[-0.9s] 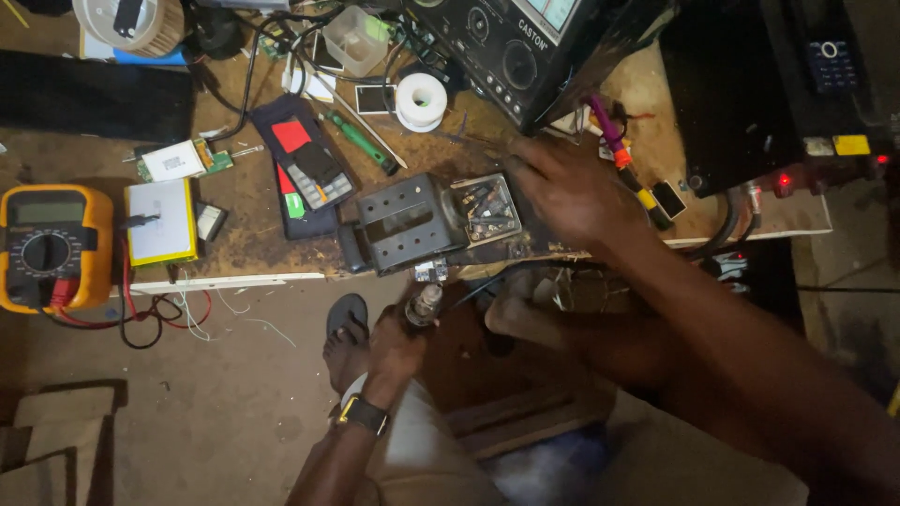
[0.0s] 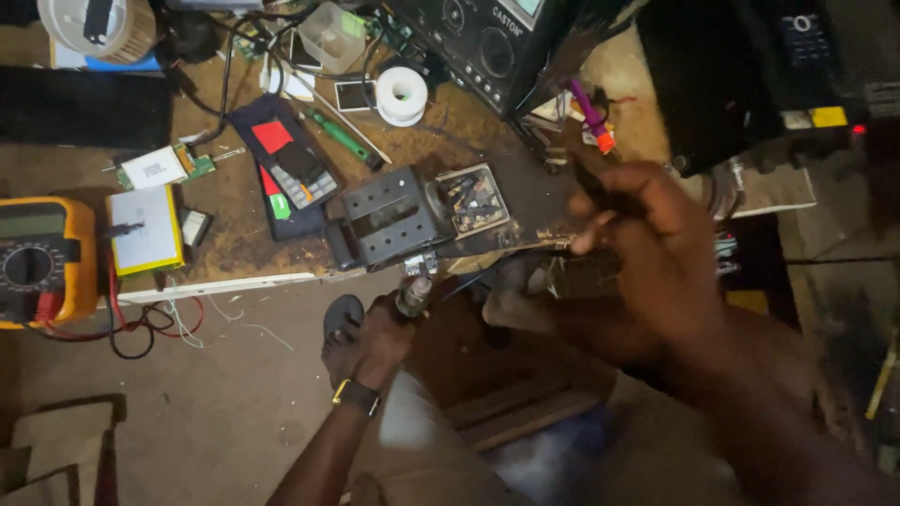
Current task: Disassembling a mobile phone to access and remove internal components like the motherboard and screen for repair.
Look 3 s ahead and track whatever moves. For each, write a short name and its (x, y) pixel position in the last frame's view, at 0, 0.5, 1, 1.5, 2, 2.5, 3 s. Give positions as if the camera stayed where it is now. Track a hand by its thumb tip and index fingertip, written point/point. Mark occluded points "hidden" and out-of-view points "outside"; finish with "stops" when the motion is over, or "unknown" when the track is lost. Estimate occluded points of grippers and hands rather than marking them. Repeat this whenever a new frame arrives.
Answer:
black tweezers: (591, 183) (493, 267) (500, 285) (493, 302) (486, 304) (491, 291) (498, 290)
left hand: (425, 313)/(416, 307) (417, 308)/(406, 294) (417, 309)/(410, 295) (421, 310)/(411, 293) (407, 320)/(413, 302) (433, 299)/(416, 298) (428, 304)/(419, 301)
right hand: (607, 213)/(593, 193) (495, 286)/(485, 257) (504, 296)/(497, 278) (489, 313)/(491, 294) (485, 322)/(491, 301) (493, 309)/(495, 290) (495, 307)/(503, 289)

